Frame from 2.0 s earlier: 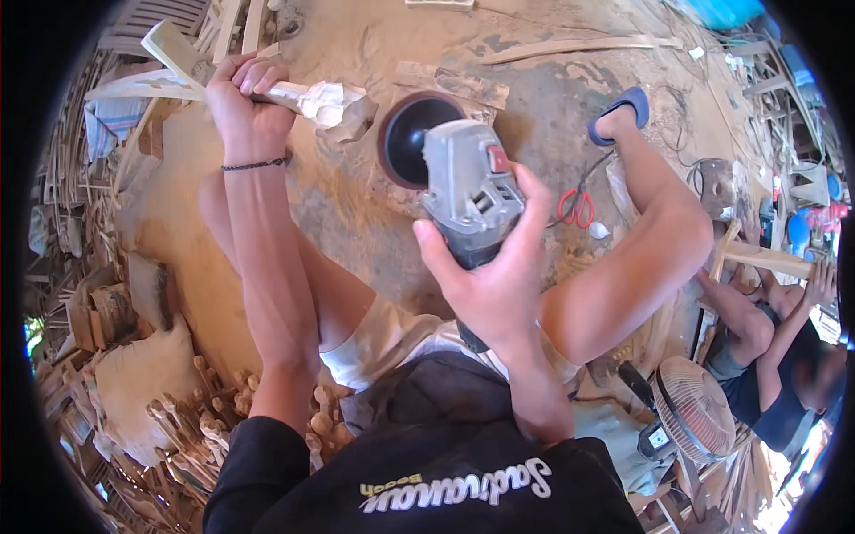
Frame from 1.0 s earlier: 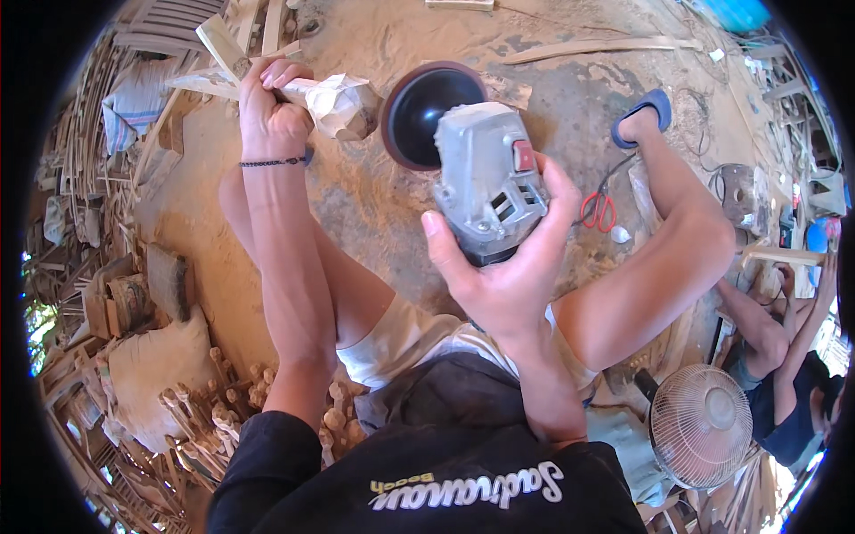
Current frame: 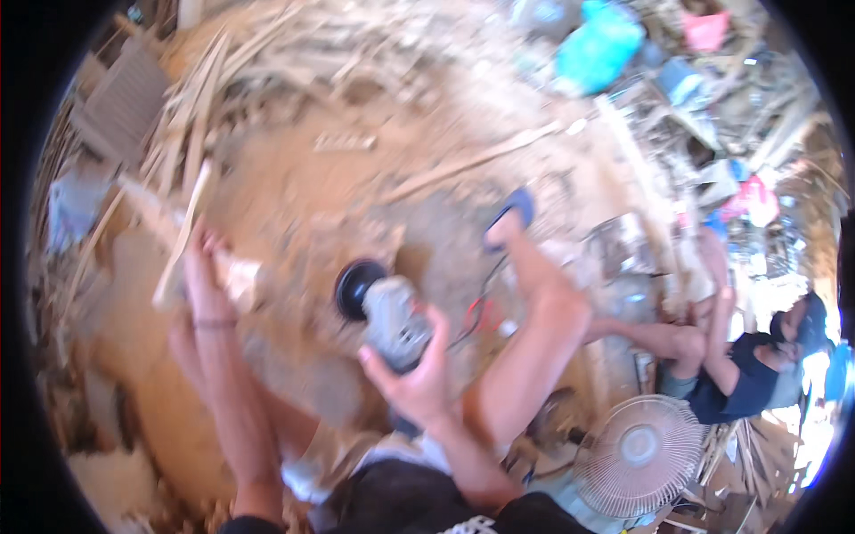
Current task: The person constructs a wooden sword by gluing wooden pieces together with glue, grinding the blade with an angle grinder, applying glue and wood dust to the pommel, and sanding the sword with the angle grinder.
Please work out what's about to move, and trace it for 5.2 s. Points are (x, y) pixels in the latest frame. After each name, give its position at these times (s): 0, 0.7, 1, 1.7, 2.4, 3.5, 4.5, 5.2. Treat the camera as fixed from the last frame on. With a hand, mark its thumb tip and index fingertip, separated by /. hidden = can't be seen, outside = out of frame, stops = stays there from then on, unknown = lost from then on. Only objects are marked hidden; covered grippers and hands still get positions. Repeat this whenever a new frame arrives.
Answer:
wooden sword: (180, 236) (173, 236) (186, 237) (180, 237) (177, 238) (156, 237) (151, 238) (159, 232)
angle grinder with sanding disc: (395, 327) (401, 344) (360, 344) (345, 345) (330, 344) (361, 337) (371, 336) (368, 340)
left hand: (201, 219)/(202, 224) (216, 225)/(216, 231) (231, 236)/(226, 243) (223, 235)/(222, 241) (221, 239)/(210, 247) (214, 236)/(183, 230) (208, 238)/(178, 228) (208, 228)/(190, 233)
right hand: (366, 351)/(419, 305) (371, 362)/(427, 307) (331, 374)/(379, 302) (317, 375)/(364, 303) (304, 380)/(351, 305) (331, 365)/(379, 298) (341, 360)/(389, 300) (334, 368)/(388, 303)

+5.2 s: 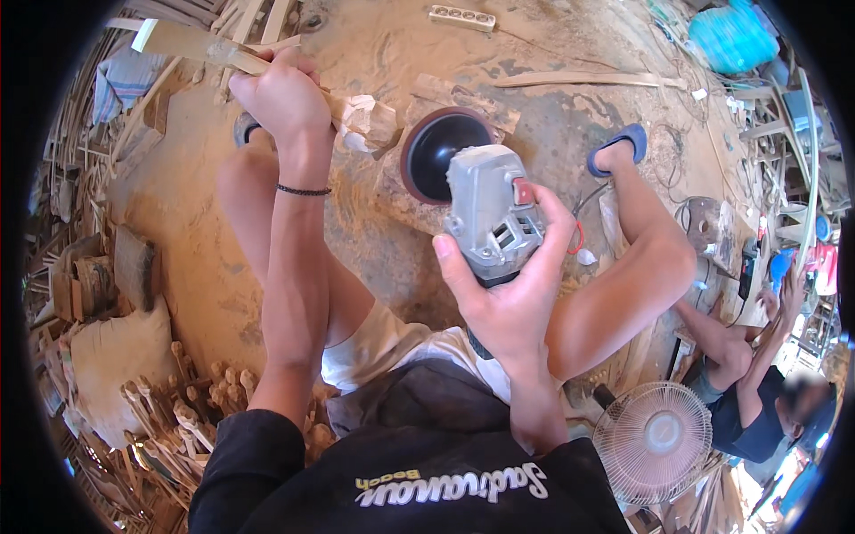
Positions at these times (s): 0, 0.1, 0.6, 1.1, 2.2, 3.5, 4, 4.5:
wooden sword: (230, 55) (233, 52) (242, 47) stops
angle grinder with sanding disc: (493, 219) (479, 218) (510, 221) (472, 201) (493, 206) (458, 198) (460, 198) (479, 212)
left hand: (299, 53)/(272, 58) (302, 53)/(277, 56) (308, 50)/(271, 51) (315, 55)/(265, 58) (316, 56)/(266, 49) (301, 40)/(258, 45) (299, 49)/(263, 47) (305, 47)/(275, 47)
right hand: (438, 243)/(530, 182) (431, 246)/(518, 181) (461, 242)/(542, 185) (428, 230)/(503, 162) (449, 228)/(520, 170) (414, 228)/(491, 162) (417, 224)/(500, 157) (433, 240)/(513, 169)

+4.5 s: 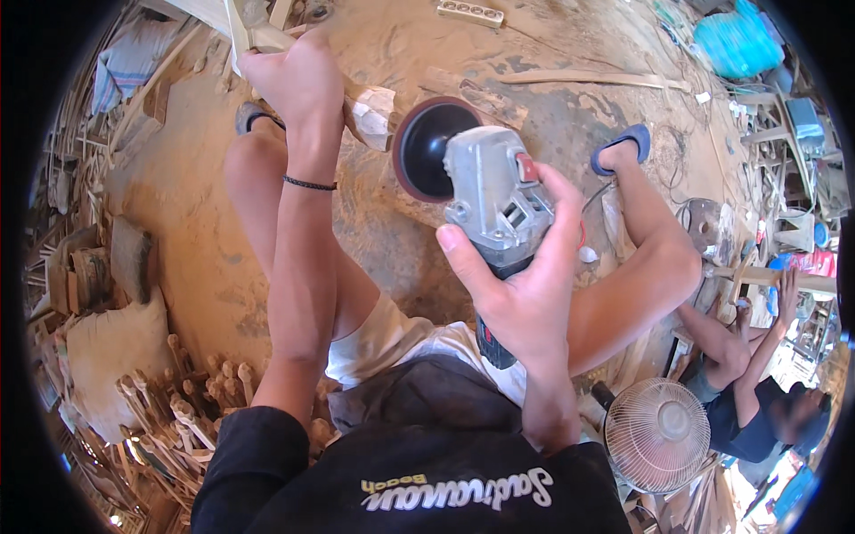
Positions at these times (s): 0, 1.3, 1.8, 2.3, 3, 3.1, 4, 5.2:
wooden sword: (254, 32) (267, 41) (266, 35) (306, 38) (284, 60) (271, 68) (178, 204) (223, 179)
angle grinder with sanding disc: (497, 206) (500, 223) (534, 222) (560, 220) (576, 217) (575, 214) (489, 145) (438, 129)
left hand: (318, 33)/(286, 32) (320, 48)/(314, 54) (316, 49)/(293, 58) (340, 54)/(321, 60) (320, 72)/(314, 76) (305, 75)/(303, 80) (246, 317)/(185, 293) (309, 327)/(234, 297)
right hand: (450, 233)/(531, 165) (445, 253)/(541, 185) (492, 235)/(568, 193) (528, 231)/(588, 197) (554, 216)/(606, 187) (552, 218)/(605, 188) (441, 200)/(535, 83) (399, 182)/(475, 55)

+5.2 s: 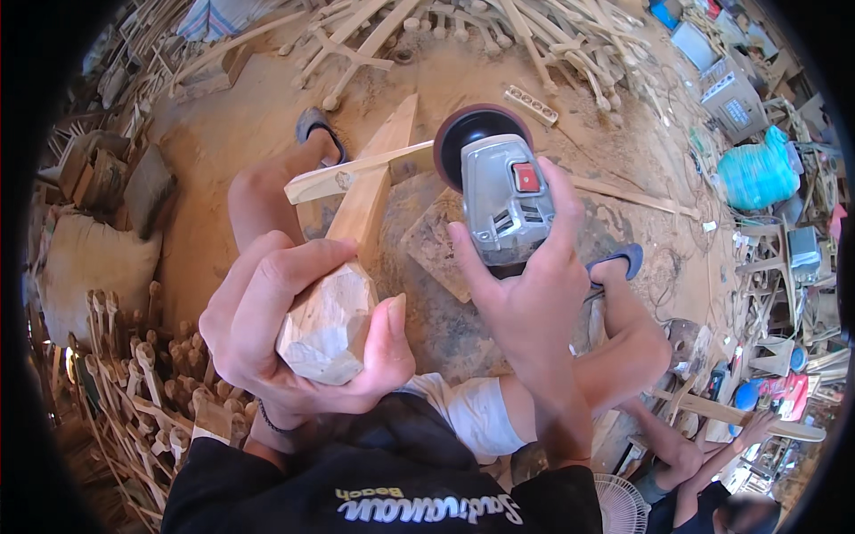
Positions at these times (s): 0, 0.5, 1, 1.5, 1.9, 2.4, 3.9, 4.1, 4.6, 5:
wooden sword: (373, 171) (386, 166) (389, 126) (426, 148) (460, 173) (481, 182) (460, 203) (434, 195) (453, 226) (473, 233)
angle grinder with sanding disc: (505, 206) (501, 208) (573, 205) (534, 216) (496, 213) (498, 215) (620, 243) (593, 250) (548, 248) (458, 272)
left hand: (385, 306)/(337, 258) (395, 287)/(332, 238) (353, 270)/(210, 167) (392, 356)/(331, 188) (432, 405)/(383, 247) (440, 384)/(378, 248) (448, 354)/(434, 315) (439, 292)/(414, 270) (378, 304)/(372, 287) (374, 309)/(371, 295)
right hand: (462, 233)/(548, 163) (459, 234)/(547, 163) (524, 220)/(607, 176) (488, 241)/(575, 180) (454, 243)/(535, 177) (461, 242)/(543, 179) (592, 238)/(643, 227) (567, 250)/(618, 231) (526, 258)/(573, 222) (448, 292)/(471, 247)

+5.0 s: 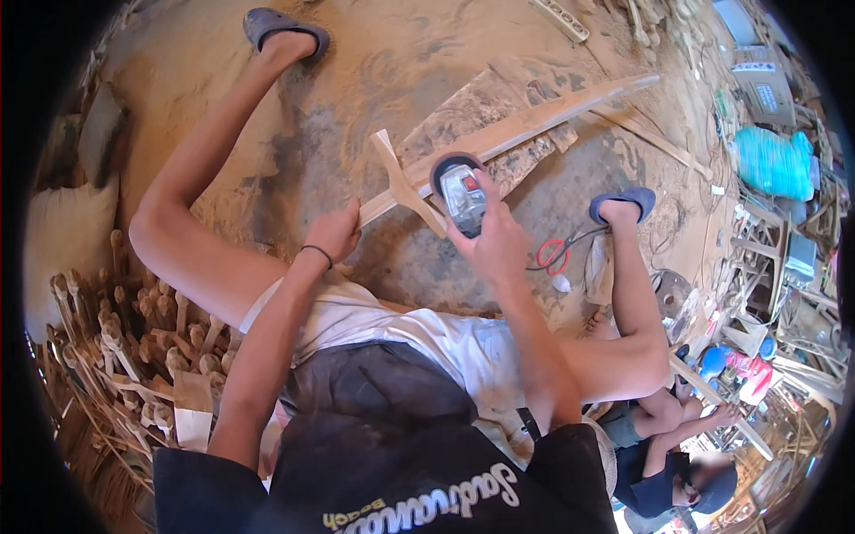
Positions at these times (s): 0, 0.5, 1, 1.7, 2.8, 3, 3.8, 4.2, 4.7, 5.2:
wooden sword: (478, 147) (476, 146) (464, 153) (466, 147) (468, 148) (474, 142) (465, 145) (454, 143) (422, 147) (440, 138)
angle grinder with sanding disc: (464, 199) (441, 193) (506, 176) (456, 190) (434, 188) (459, 179) (449, 191) (578, 158) (509, 153) (431, 159)
left hand: (356, 230)/(353, 214) (356, 232)/(354, 211) (352, 228)/(350, 211) (347, 224)/(345, 211) (348, 224)/(346, 209) (348, 223)/(346, 208) (341, 219)/(339, 206) (326, 210)/(324, 196) (291, 210)/(289, 195) (283, 210)/(281, 197)
right hand: (449, 221)/(482, 170) (435, 220)/(458, 168) (489, 194)/(524, 158) (452, 215)/(474, 171) (427, 218)/(452, 164) (449, 203)/(481, 157) (446, 218)/(468, 176) (561, 161)/(598, 150) (497, 170)/(531, 143) (426, 187)/(459, 145)

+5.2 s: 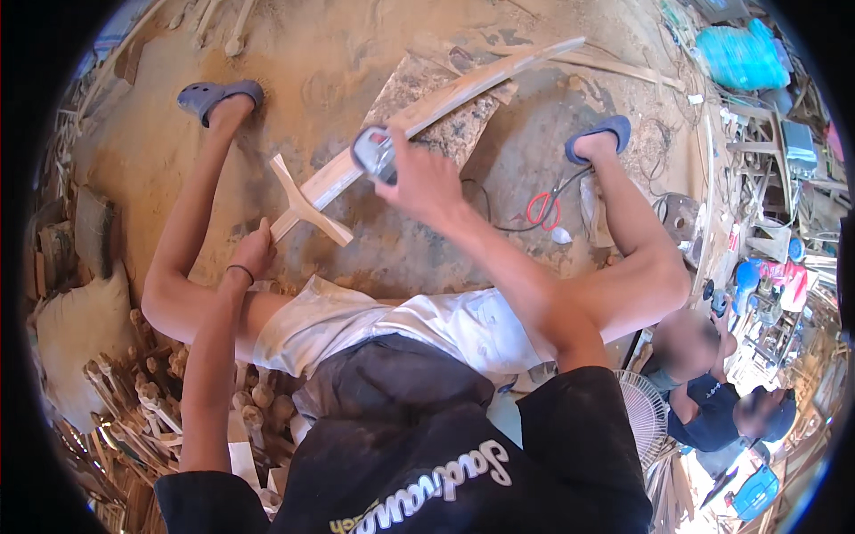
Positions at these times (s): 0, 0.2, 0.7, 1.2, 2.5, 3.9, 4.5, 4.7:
wooden sword: (394, 133) (375, 147) (390, 137) (372, 168) (359, 179) (352, 172) (357, 160) (357, 158)
angle grinder with sanding disc: (377, 155) (445, 116) (491, 121) (349, 193) (466, 138) (542, 118) (553, 114) (582, 98)
left hand: (272, 245)/(266, 234) (274, 245)/(267, 235) (319, 196)/(309, 203) (282, 230)/(266, 239) (283, 232)/(267, 244) (256, 235)/(243, 248) (255, 235)/(241, 251) (254, 233)/(236, 242)
right hand: (380, 182)/(398, 133) (438, 138)/(468, 100) (471, 136)/(514, 108) (356, 223)/(367, 168) (456, 157)/(490, 125) (527, 128)/(568, 116) (538, 123)/(578, 111) (566, 99)/(608, 99)

